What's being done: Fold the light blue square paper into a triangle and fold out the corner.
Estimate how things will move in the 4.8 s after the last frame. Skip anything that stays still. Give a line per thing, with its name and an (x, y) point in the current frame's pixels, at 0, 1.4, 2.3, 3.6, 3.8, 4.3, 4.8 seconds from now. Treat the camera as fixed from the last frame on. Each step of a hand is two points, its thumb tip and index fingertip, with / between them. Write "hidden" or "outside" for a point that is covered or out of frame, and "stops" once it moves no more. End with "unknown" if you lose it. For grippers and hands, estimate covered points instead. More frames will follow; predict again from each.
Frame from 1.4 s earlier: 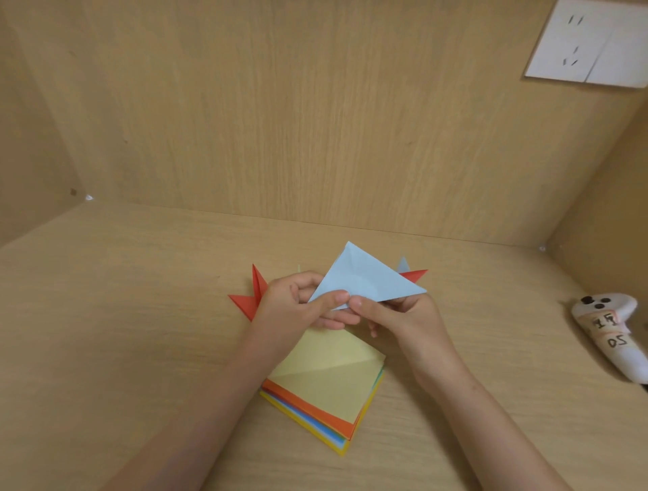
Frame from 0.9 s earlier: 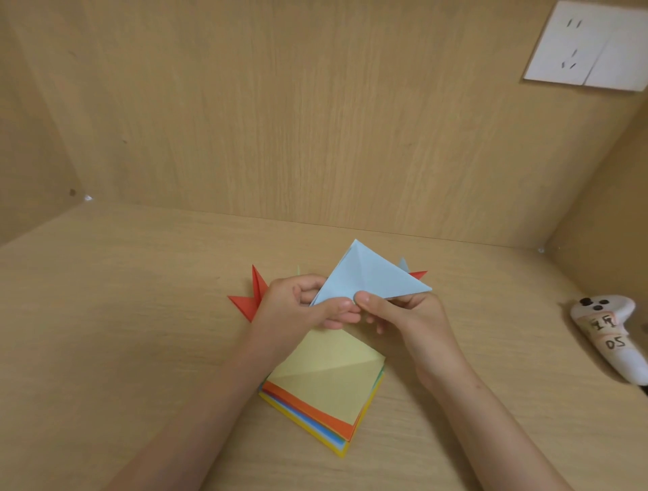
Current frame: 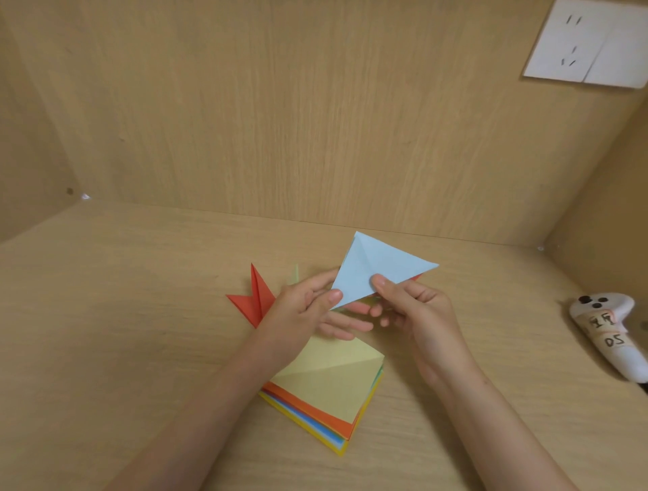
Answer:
light blue square paper: (375, 265) (357, 275) (343, 293) (340, 288) (340, 285) (337, 277) (346, 278)
left hand: (341, 289)/(363, 270) (357, 298)/(354, 278) (339, 279)/(345, 277) (328, 278)/(343, 274) (330, 278)/(347, 277) (322, 267)/(336, 264) (330, 269)/(341, 269)
right hand: (377, 280)/(373, 296) (384, 277)/(379, 289) (360, 297)/(363, 271) (348, 309)/(340, 290) (351, 307)/(345, 289) (363, 280)/(346, 282) (359, 288)/(354, 290)

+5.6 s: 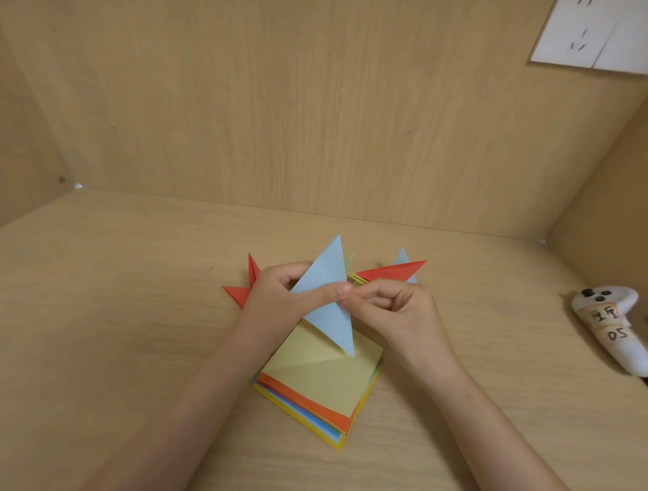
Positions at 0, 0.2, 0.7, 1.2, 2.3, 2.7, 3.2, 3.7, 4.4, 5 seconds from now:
light blue square paper: (328, 294) (324, 288) (308, 278) (302, 275) (321, 304) (322, 303) (337, 290) (347, 286) (355, 272) (340, 300)
left hand: (354, 287)/(342, 292) (347, 279)/(341, 286) (326, 254)/(319, 273) (319, 249)/(314, 269) (331, 257)/(324, 276) (323, 254)/(320, 271) (298, 239)/(303, 241) (338, 276)/(340, 260) (344, 288)/(364, 276) (333, 268)/(335, 253)
right hand: (341, 297)/(342, 306) (339, 298)/(335, 301) (338, 302)/(346, 312) (335, 292)/(348, 316) (335, 300)/(345, 305) (335, 295)/(345, 302) (351, 285)/(360, 291) (369, 280)/(351, 271) (373, 272)/(377, 265) (352, 288)/(353, 281)

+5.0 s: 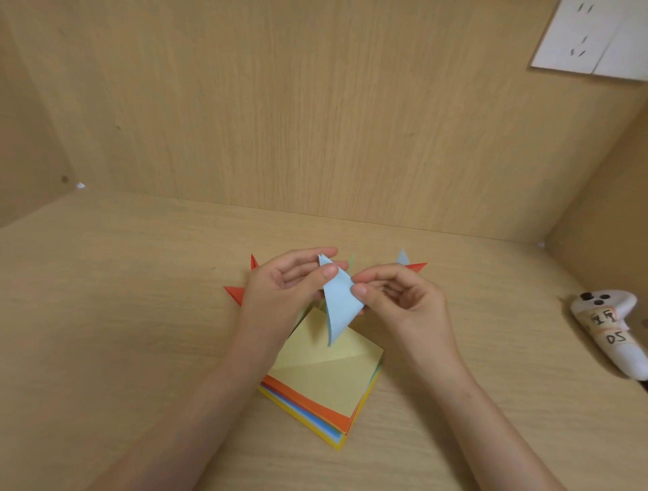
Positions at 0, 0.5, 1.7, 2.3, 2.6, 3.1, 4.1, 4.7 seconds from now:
light blue square paper: (341, 301) (343, 299) (346, 297) (348, 299) (347, 297) (348, 302) (321, 292) (317, 291)
left hand: (334, 269)/(336, 254) (334, 268)/(331, 259) (340, 269)/(334, 262) (342, 270)/(344, 273) (342, 270)/(340, 270) (349, 280)/(348, 283) (323, 258)/(324, 262) (318, 257)/(320, 263)
right hand: (353, 289)/(355, 282) (352, 288)/(353, 289) (357, 283)/(353, 283) (354, 284)/(354, 285) (361, 281)/(357, 286) (360, 281)/(356, 284) (339, 297)/(342, 307) (361, 281)/(357, 288)

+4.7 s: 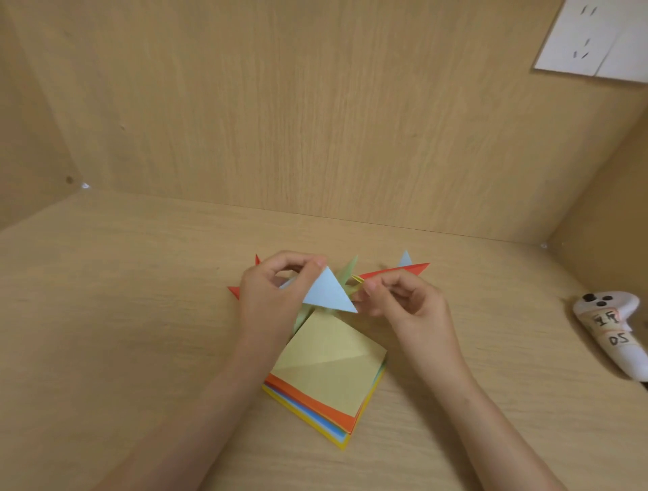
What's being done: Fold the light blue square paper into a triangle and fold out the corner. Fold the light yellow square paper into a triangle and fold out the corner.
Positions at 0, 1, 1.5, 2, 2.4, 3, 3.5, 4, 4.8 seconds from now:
light blue square paper: (326, 292) (382, 319) (396, 341) stops
light yellow square paper: (330, 361) (330, 361) (329, 361) (329, 357) (349, 320) (344, 306) (355, 293) (363, 303) (355, 292)
left hand: (322, 258)/(325, 264) (333, 287)/(323, 302) (345, 341)/(326, 297) (334, 337)/(327, 290) (334, 302)/(328, 281) (322, 292)/(321, 270) (325, 284)/(336, 267) (345, 301)/(347, 303) (328, 282)/(348, 281)
right hand: (365, 282)/(361, 289) (394, 304)/(391, 313) (344, 328)/(351, 319) (338, 348)/(346, 327) (378, 295)/(384, 300) (404, 325)/(366, 304) (373, 311)/(367, 308) (385, 300)/(378, 295) (374, 313)/(371, 311)

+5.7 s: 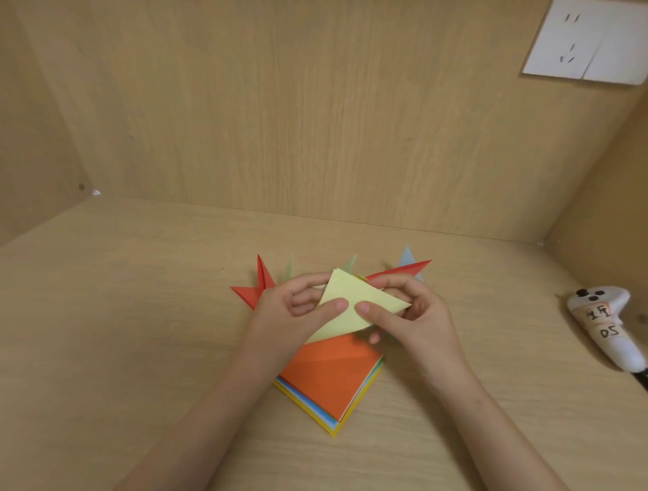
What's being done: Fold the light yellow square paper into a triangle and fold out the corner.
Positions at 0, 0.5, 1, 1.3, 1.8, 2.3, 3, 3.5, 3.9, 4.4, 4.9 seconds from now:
light yellow square paper: (350, 305) (346, 307) (343, 286) (343, 296) (325, 300) (303, 287) (340, 309) (345, 318) (352, 326) (352, 322) (339, 308)
left hand: (348, 302)/(345, 276) (345, 300)/(342, 285) (336, 286)/(336, 277) (341, 298)/(340, 284) (337, 288)/(335, 291) (310, 268)/(310, 276) (365, 319)/(352, 289) (364, 335)/(347, 276) (368, 344)/(355, 284) (370, 343)/(352, 289) (360, 325)/(336, 281)
right hand: (357, 308)/(366, 289) (355, 311)/(361, 290) (353, 305)/(350, 311) (359, 301)/(357, 308) (341, 318)/(345, 329) (354, 319)/(356, 331) (358, 311)/(360, 316) (365, 303)/(370, 312) (376, 289)/(373, 297) (381, 286)/(376, 292) (391, 280)/(381, 270)

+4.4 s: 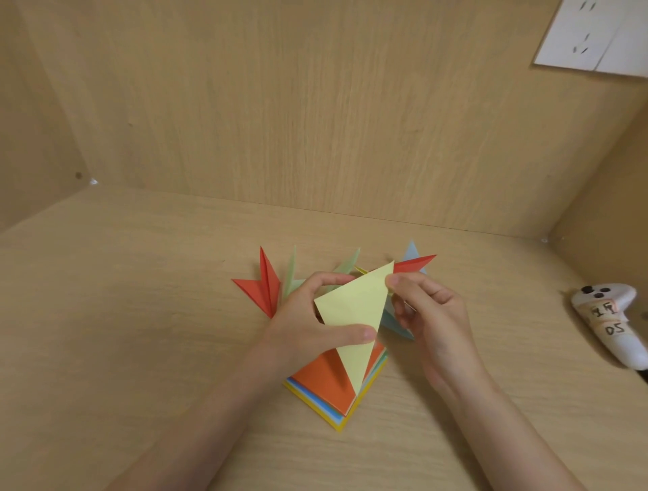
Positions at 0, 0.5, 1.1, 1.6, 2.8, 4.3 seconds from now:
light yellow square paper: (356, 317) (344, 303) (349, 288) (359, 287) (353, 309) (344, 320)
left hand: (375, 338)/(358, 283) (366, 320)/(341, 275) (332, 278)/(353, 285) (344, 273)/(361, 276) (338, 279)/(332, 275) (354, 294)/(356, 302)
right hand: (387, 280)/(381, 286) (398, 274)/(388, 264) (360, 307)/(352, 298) (375, 294)/(376, 279) (360, 298)/(357, 300) (355, 302)/(346, 310)

